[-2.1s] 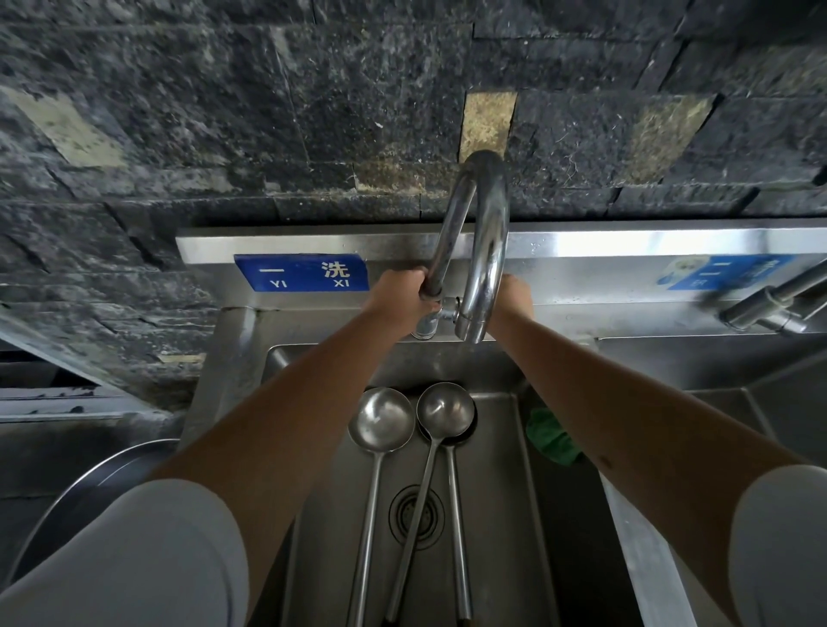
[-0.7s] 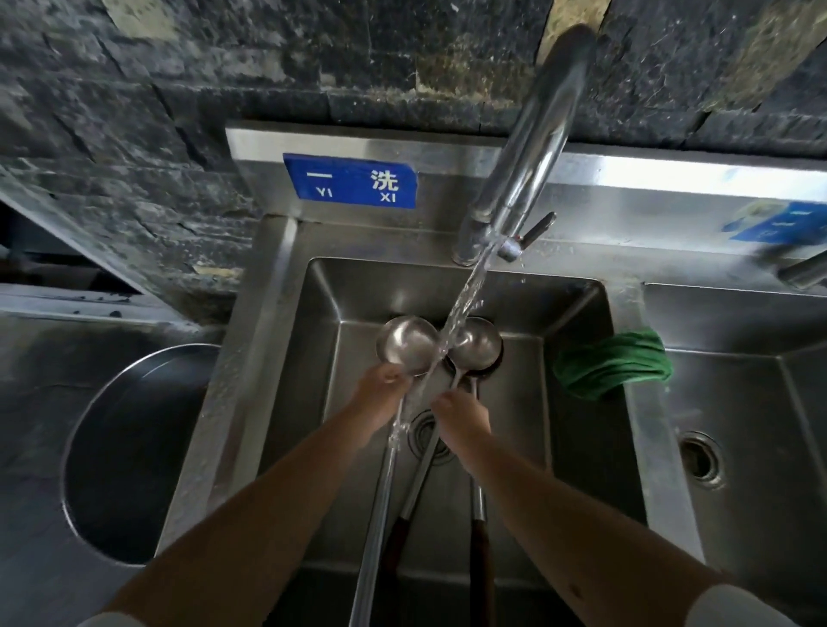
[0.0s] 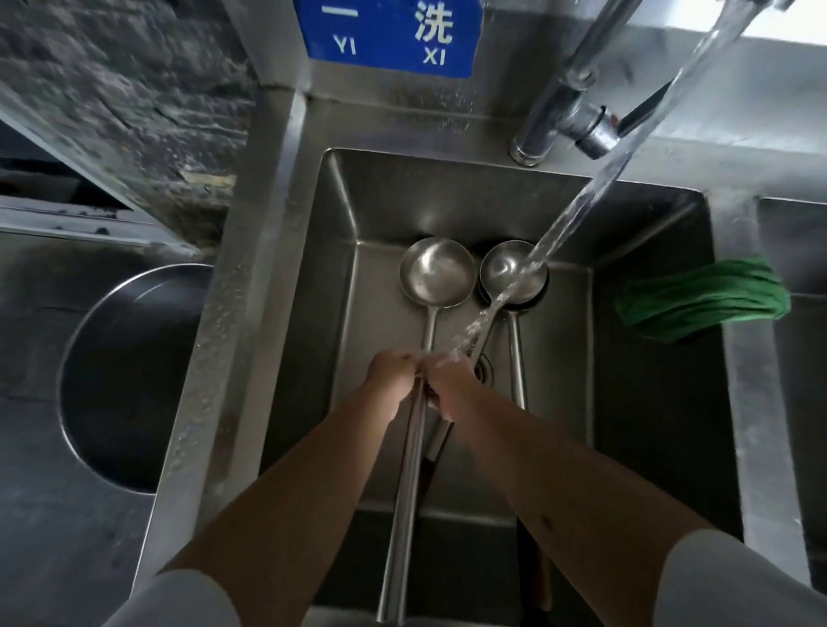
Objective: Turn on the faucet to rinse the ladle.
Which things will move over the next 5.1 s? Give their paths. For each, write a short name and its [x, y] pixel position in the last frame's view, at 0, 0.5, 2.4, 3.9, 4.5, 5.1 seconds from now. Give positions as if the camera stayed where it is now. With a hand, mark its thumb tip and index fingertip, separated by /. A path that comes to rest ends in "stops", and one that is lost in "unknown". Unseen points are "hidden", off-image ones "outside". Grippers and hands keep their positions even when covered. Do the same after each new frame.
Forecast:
all-steel ladle: [417, 414] [472, 449] [768, 477] [534, 343] [826, 542] outside
left hand: [418, 362]/[427, 367] [434, 385]/[433, 376] [413, 374]/[420, 357] [558, 298]/[528, 261] [441, 377]/[439, 370] [449, 285]/[447, 285]
right hand: [424, 361]/[422, 365] [449, 405]/[441, 416] [522, 412]/[521, 408] [519, 387]/[504, 385] [533, 372]/[532, 364] [500, 408]/[519, 421]

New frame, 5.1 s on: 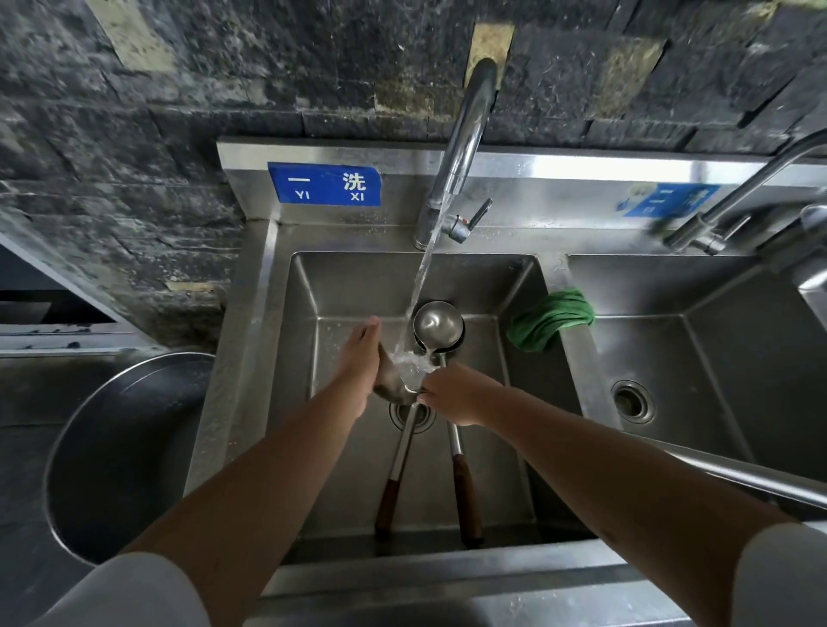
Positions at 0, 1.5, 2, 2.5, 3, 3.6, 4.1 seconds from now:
all-steel ladle: [620, 442] [341, 439] [316, 434] [330, 393] stops
ladle with light wooden handle: [411, 420] [411, 420] [405, 397] [410, 389] [413, 389] [403, 408] [478, 451]
left hand: [377, 318]/[379, 323] [355, 398]/[359, 401] [328, 382]/[339, 387] [388, 376]/[380, 357] [405, 409]/[407, 413] [410, 382]/[405, 395] [422, 381]/[423, 382]
right hand: [420, 391]/[436, 402] [373, 412]/[371, 416] [404, 413]/[404, 409] [412, 395]/[409, 390] [407, 397]/[407, 402] [406, 380]/[401, 386] [431, 393]/[436, 421]

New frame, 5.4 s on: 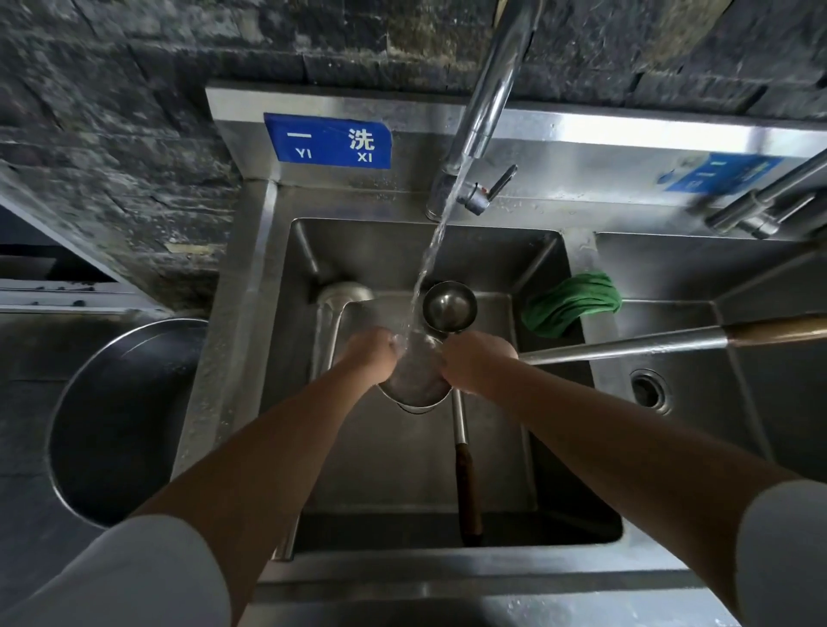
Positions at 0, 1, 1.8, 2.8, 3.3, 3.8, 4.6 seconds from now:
ladle with light wooden handle: [607, 349] [491, 359] [541, 376] [402, 400] [334, 373] [324, 381] [304, 385]
left hand: [398, 344]/[390, 351] [410, 311]/[403, 299] [358, 317]/[362, 316] [392, 356]/[402, 359] [335, 377]/[344, 381] [331, 403]/[330, 404] [324, 418]/[307, 397]
right hand: [443, 362]/[447, 362] [413, 320]/[423, 344] [473, 364]/[464, 360] [391, 364]/[375, 379] [334, 349]/[322, 359] [340, 417]/[332, 427] [446, 413]/[449, 394]

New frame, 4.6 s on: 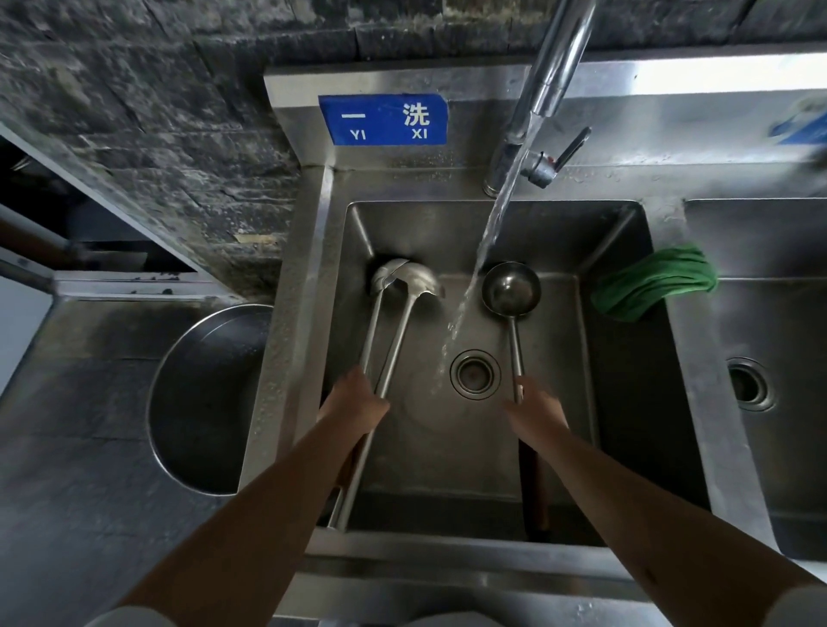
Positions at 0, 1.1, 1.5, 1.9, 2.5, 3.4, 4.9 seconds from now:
ladle with light wooden handle: [363, 368] [367, 346] stops
ladle with dark wooden handle: [521, 394] [539, 389] [563, 424] [619, 410] [632, 411] [565, 371] [694, 372]
left hand: [382, 401]/[365, 380] [507, 330]/[511, 338] [472, 327]/[476, 337] [432, 353]/[430, 336] [445, 347]/[446, 331] [481, 329]/[475, 300] [510, 325]/[511, 337]
right hand: [507, 401]/[510, 382] [525, 383]/[521, 399] [520, 378]/[517, 388] [523, 359]/[543, 388] [494, 368]/[506, 354] [466, 308]/[494, 346] [567, 342]/[587, 347]

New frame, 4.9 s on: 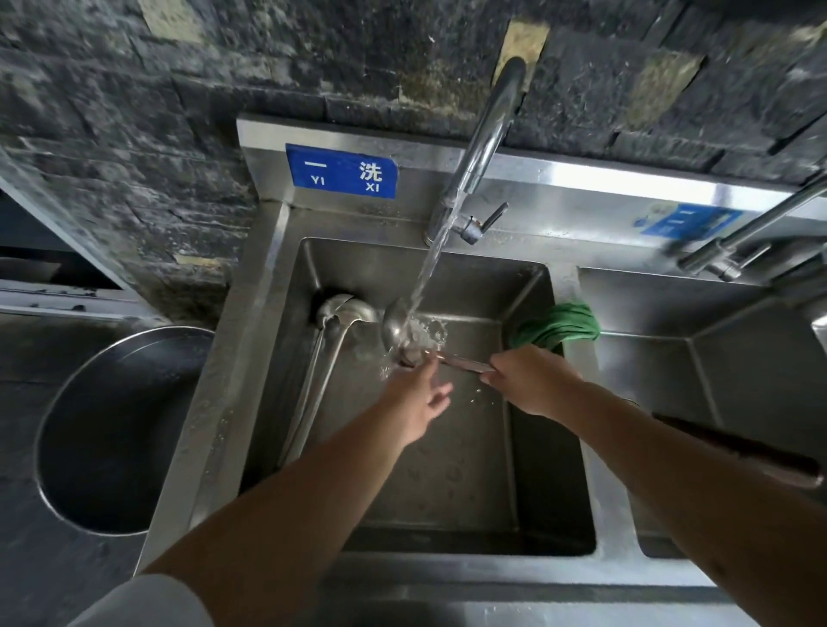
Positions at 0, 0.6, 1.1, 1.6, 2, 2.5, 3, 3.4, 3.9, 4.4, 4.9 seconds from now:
ladle with dark wooden handle: [569, 392] [466, 433] [365, 398] [329, 402] [316, 404] [307, 404] [311, 402] [339, 286] stops
left hand: [438, 355]/[439, 366] [421, 343]/[428, 344] [361, 393]/[374, 386] [330, 391]/[329, 393] [318, 402]/[307, 398] [311, 407]/[300, 391] [323, 418]/[295, 379] [385, 398]/[365, 360] [493, 310]/[465, 276] [480, 225]/[462, 203] [477, 207]/[472, 199]
right hand: [483, 370]/[500, 376] [470, 430]/[466, 451] [372, 400]/[347, 408] [305, 432]/[297, 423] [291, 431]/[299, 416] [265, 441]/[282, 428] [282, 460]/[292, 450] [359, 440]/[359, 434] [481, 324]/[495, 298] [477, 234]/[486, 221] [463, 237]/[492, 199]

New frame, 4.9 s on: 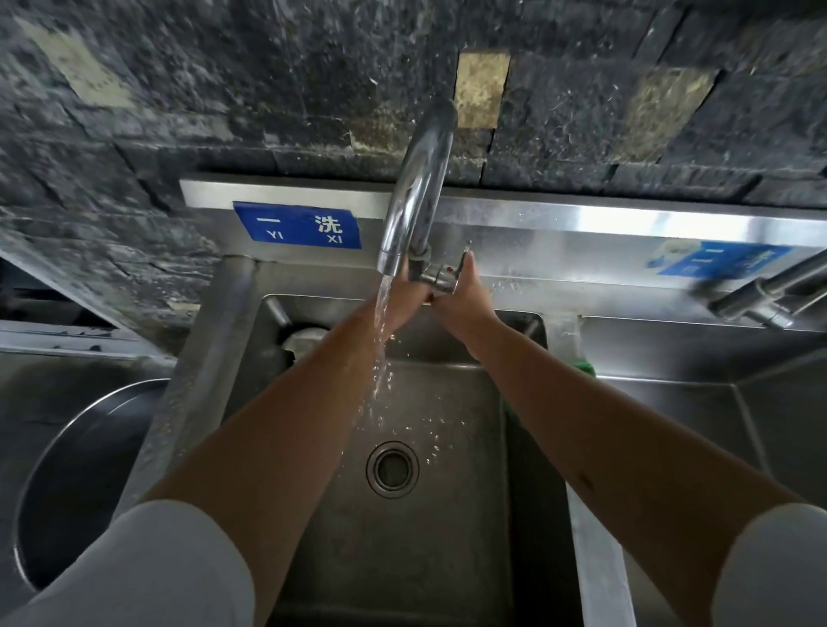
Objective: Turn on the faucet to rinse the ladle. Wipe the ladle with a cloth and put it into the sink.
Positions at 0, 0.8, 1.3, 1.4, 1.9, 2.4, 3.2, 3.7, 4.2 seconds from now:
ladle with dark wooden handle: [304, 343] [304, 343] [304, 343] [304, 343] [304, 343] [270, 464] [278, 496] [363, 526] [396, 508]
left hand: [436, 269]/[434, 256] [429, 299]/[424, 276] [416, 358]/[419, 352] [405, 373]/[409, 366] [354, 452]/[354, 429] [282, 463]/[268, 433] [290, 461]/[289, 466] [383, 427]/[385, 438] [444, 434]/[452, 438]
right hand: [427, 299]/[463, 251] [423, 316]/[442, 272] [398, 377]/[397, 343] [398, 392]/[389, 368] [374, 481]/[392, 433] [329, 521]/[349, 483] [259, 498]/[252, 497] [337, 548]/[336, 552] [500, 441]/[492, 453]

